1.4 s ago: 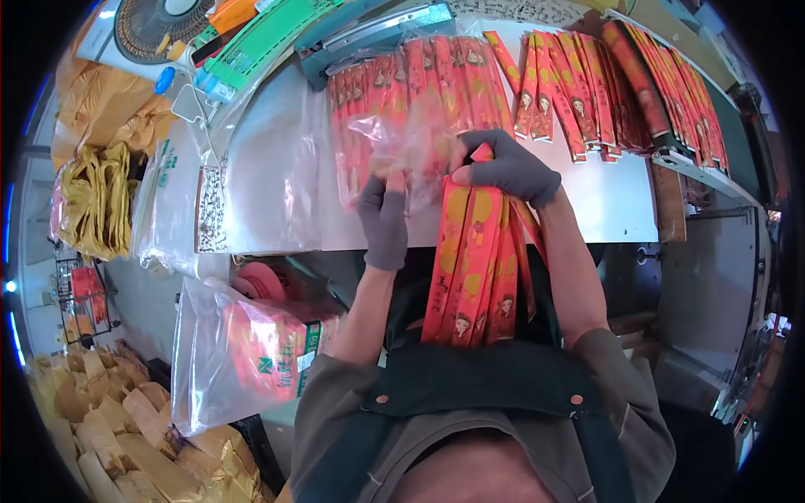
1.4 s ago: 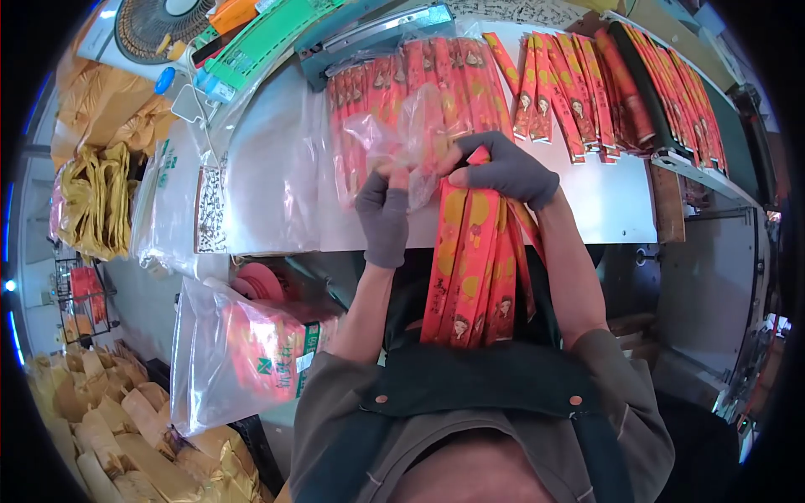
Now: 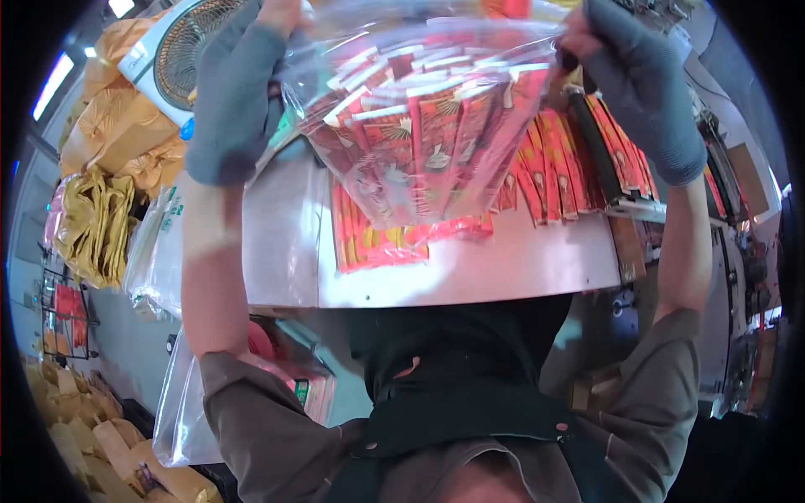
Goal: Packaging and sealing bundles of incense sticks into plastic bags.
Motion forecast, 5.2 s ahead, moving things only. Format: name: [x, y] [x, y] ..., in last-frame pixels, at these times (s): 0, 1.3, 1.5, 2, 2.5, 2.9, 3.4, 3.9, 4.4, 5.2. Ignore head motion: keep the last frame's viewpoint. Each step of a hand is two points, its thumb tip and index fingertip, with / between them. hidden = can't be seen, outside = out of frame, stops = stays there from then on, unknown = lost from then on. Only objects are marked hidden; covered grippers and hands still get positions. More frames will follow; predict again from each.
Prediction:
bundle of red incense packets: [421, 145] [415, 167] [417, 169] [465, 181] [319, 224] [122, 389] [234, 404] hidden hidden hidden
clear plastic bag: [421, 113] [414, 163] [417, 167] [462, 175] [314, 218] [122, 389] [234, 404] hidden hidden hidden
bundle of red incense packets: [553, 163] [553, 163] [553, 163] [553, 163] [553, 163] [553, 163] [553, 163] [546, 158] [518, 180] [476, 323]
sealed pack of red incense: [455, 229] [455, 229] [455, 229] [414, 222] [114, 458] hidden hidden hidden hidden hidden
large clear sack with green print: [208, 409] [208, 409] [208, 409] [208, 409] [208, 409] [245, 391] [260, 393] [228, 393] stops
left hand: [306, 45]/[315, 29] [390, 140]/[391, 137] [391, 135]/[391, 133] [449, 159]/[393, 151] [258, 240]/[250, 216] [171, 447]/[161, 444] [190, 465]/[171, 453] [365, 244]/[349, 189] [521, 140]/[517, 121] [471, 307]/[452, 267]
right hand: [564, 50]/[564, 47] [401, 79]/[411, 79] [405, 80]/[412, 78] [464, 147]/[462, 134] [354, 158]/[335, 167] [111, 372]/[102, 362] [245, 415]/[224, 415] [448, 119]/[474, 102] [518, 142]/[547, 142] [507, 279]/[513, 226]

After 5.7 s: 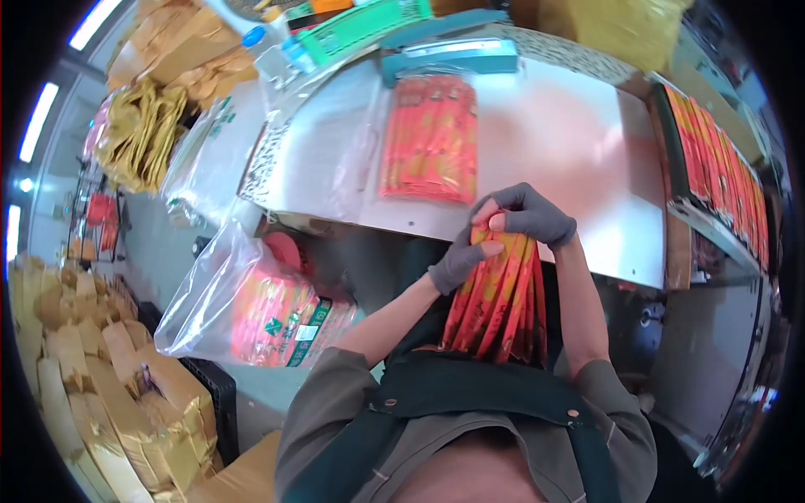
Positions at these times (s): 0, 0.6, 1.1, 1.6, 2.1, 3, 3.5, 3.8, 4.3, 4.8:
bundle of red incense packets: [497, 292] [476, 280] [481, 286] [484, 285] [485, 284] [490, 289] [501, 296] [491, 280] [518, 229] [534, 199]
clear plastic bag: hidden [332, 157] [335, 156] [338, 158] [399, 140] [435, 166] [441, 175] [466, 173] [518, 187] [534, 196]
left hand: [491, 247]/[503, 220] [305, 180]/[304, 175] [307, 184]/[302, 178] [312, 182]/[310, 181] [419, 181]/[419, 182] [441, 200]/[448, 201] [509, 236]/[507, 230] [480, 249]/[457, 241] [493, 282]/[458, 283] [470, 167]/[462, 172]
right hand: [491, 229]/[471, 219] [466, 212]/[466, 217] [474, 211]/[471, 215] [480, 210]/[478, 215] [464, 209]/[451, 202] [471, 209]/[467, 212] [498, 216]/[482, 175] [517, 221]/[507, 185] [539, 265]/[531, 238] [610, 256]/[605, 226]

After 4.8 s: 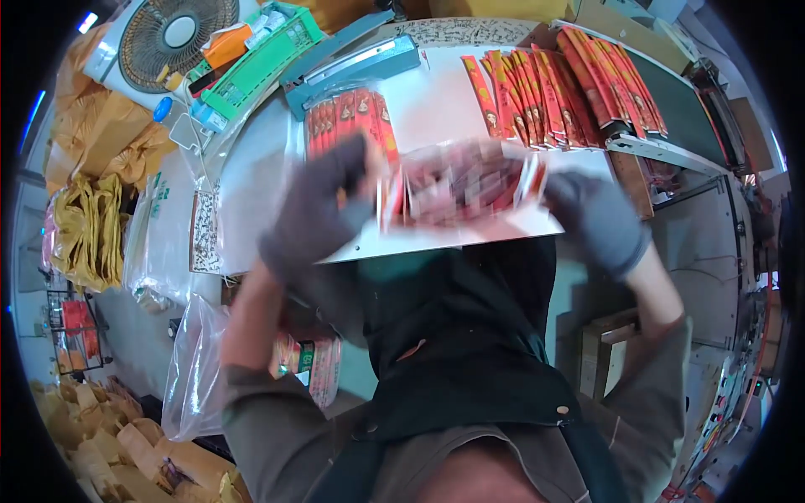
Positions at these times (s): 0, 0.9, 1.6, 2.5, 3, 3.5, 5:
bundle of red incense packets: [459, 186] [516, 261] [534, 141] [381, 115] [380, 118] [372, 137] [372, 137]
clear plastic bag: [459, 182] [516, 261] [532, 142] [380, 114] [379, 117] [372, 134] [372, 134]
bundle of red incense packets: [531, 96] [531, 96] [531, 96] [531, 96] [531, 96] [536, 95] [470, 253]
teal heat sealer: [350, 69] [350, 69] [350, 69] [335, 64] [322, 68] [347, 63] [347, 63]
left hand: [380, 180]/[374, 187] [489, 261]/[508, 242] [502, 97]/[485, 80] [346, 93]/[349, 93] [344, 93]/[329, 89] [454, 79]/[441, 81] [493, 247]/[486, 196]
right hand: [557, 213]/[542, 187] [557, 136]/[547, 121] [544, 212]/[591, 44] [369, 25]/[378, 20] [366, 35]/[373, 18] [546, 84]/[584, 78] [490, 216]/[482, 142]

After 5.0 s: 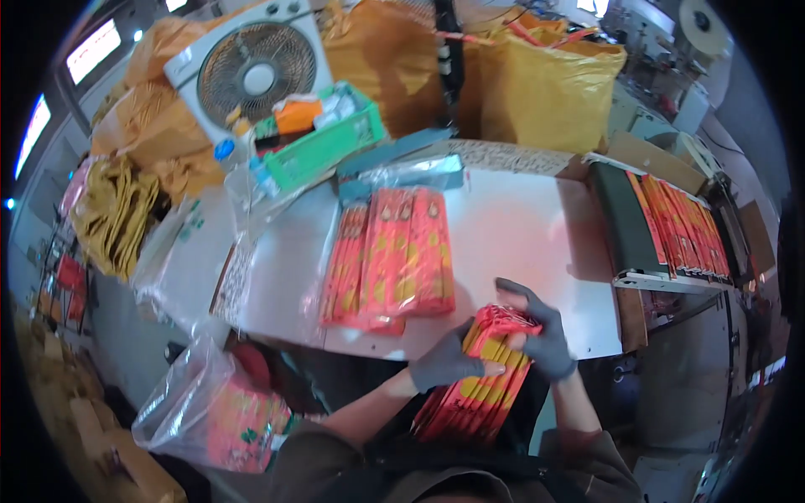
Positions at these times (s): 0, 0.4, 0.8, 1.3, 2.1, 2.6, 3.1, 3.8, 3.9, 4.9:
bundle of red incense packets: [478, 375] [436, 385] [425, 388] [435, 395] [433, 390] [441, 385] [453, 388] [463, 379] [464, 379] [524, 318]
clear plastic bag: hidden hidden [304, 270] [299, 267] [338, 277] [372, 283] [389, 286] [433, 292] [438, 299] [530, 295]
left hand: [498, 370]/[501, 324] [426, 353]/[427, 321] [275, 294]/[271, 291] [275, 290]/[269, 288] [312, 285]/[305, 287] [411, 323]/[413, 320] [426, 317]/[431, 314] [455, 353]/[446, 350] [450, 361]/[440, 359] [508, 279]/[502, 267]
right hand: [501, 345]/[508, 280] [438, 322]/[432, 323] [434, 316]/[430, 319] [443, 315]/[440, 316] [444, 316]/[440, 315] [431, 318]/[427, 313] [452, 317]/[449, 316] [489, 325]/[479, 298] [488, 342]/[481, 314] [559, 299]/[582, 263]

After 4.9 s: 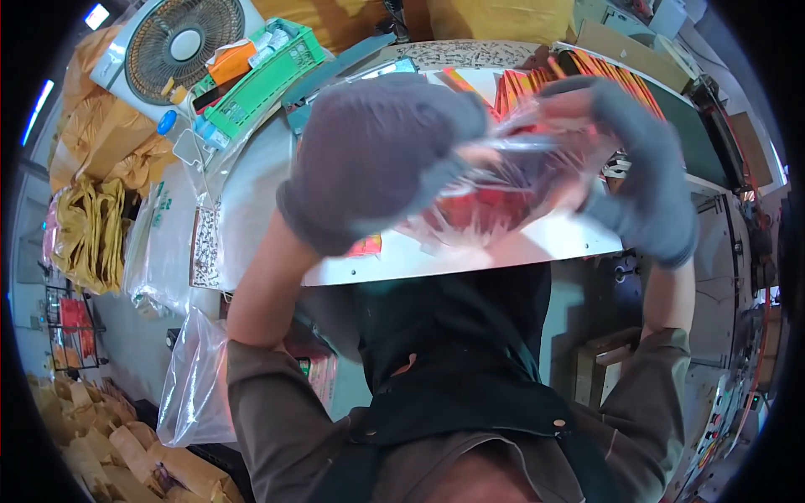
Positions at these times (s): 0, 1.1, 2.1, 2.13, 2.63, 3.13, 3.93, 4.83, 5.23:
bundle of red incense packets: [372, 160] [372, 160] [400, 244] [405, 246] hidden hidden hidden hidden hidden
clear plastic bag: [372, 157] [372, 157] [402, 244] [408, 246] hidden hidden hidden hidden hidden
bundle of red incense packets: [491, 195] [386, 138] [378, 178] [371, 179] [176, 270] [136, 400] [220, 396] hidden hidden
clear plastic bag: [503, 176] [384, 136] [375, 176] [368, 177] [176, 270] [136, 400] [220, 396] hidden hidden
bundle of red incense packets: [522, 88] [522, 88] [522, 88] [522, 88] [522, 88] [522, 88] [522, 88] [516, 120] [504, 239]
large clear sack with green print: [201, 384] [201, 384] [201, 384] [201, 384] [201, 384] [244, 391] [220, 385] [231, 376] [240, 369]
left hand: [471, 160]/[459, 145] [358, 108]/[361, 104] [343, 144]/[321, 139] [338, 146]/[320, 141] [131, 335]/[134, 334] [189, 440]/[180, 441] [187, 452]/[172, 448] [463, 73]/[468, 96] [485, 255]/[478, 228]
right hand: [542, 179]/[562, 133] [377, 49]/[389, 45] [407, 148]/[393, 153] [408, 154]/[393, 156] [158, 208]/[155, 224] [128, 381]/[116, 366] [212, 378]/[200, 371] [526, 102]/[547, 97] [510, 262]/[519, 221]

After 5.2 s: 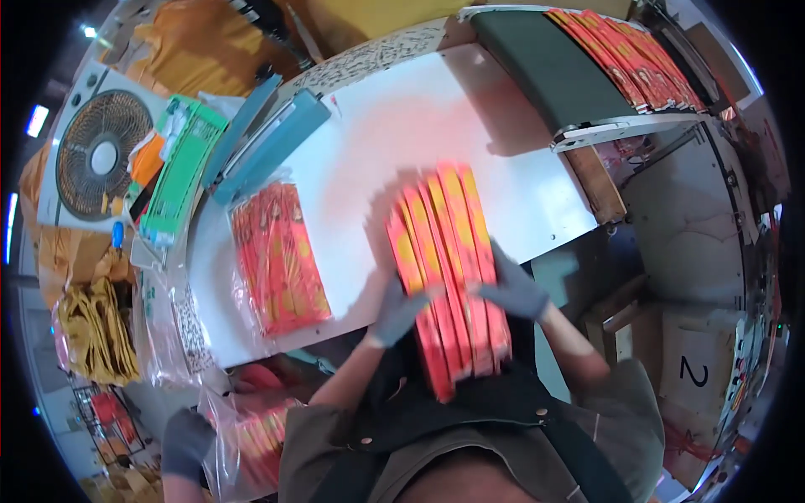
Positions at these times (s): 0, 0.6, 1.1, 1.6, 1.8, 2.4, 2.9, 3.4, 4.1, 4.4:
bundle of red incense packets: [447, 277] [384, 240] [406, 358] [387, 357] [388, 354] [385, 357] [386, 357] [387, 356] [399, 353] [400, 362]
clear plastic bag: hidden hidden hidden [238, 290] [238, 286] [240, 290] [237, 291] [221, 282] [310, 274] [308, 272]
left hand: [438, 289]/[429, 256] [422, 299]/[321, 187] [405, 297]/[403, 262] [230, 324]/[224, 324] [225, 323]/[223, 322] [226, 329]/[221, 328] [225, 326]/[220, 325] [231, 303]/[236, 303] [287, 287]/[290, 290] [375, 282]/[372, 281]
right hand: [466, 289]/[473, 233] [407, 301]/[443, 99] [380, 287]/[364, 281] [354, 284]/[360, 287] [352, 282]/[361, 282] [349, 282]/[358, 283] [349, 280]/[359, 283] [349, 285]/[347, 283] [357, 281]/[359, 281] [363, 292]/[339, 256]

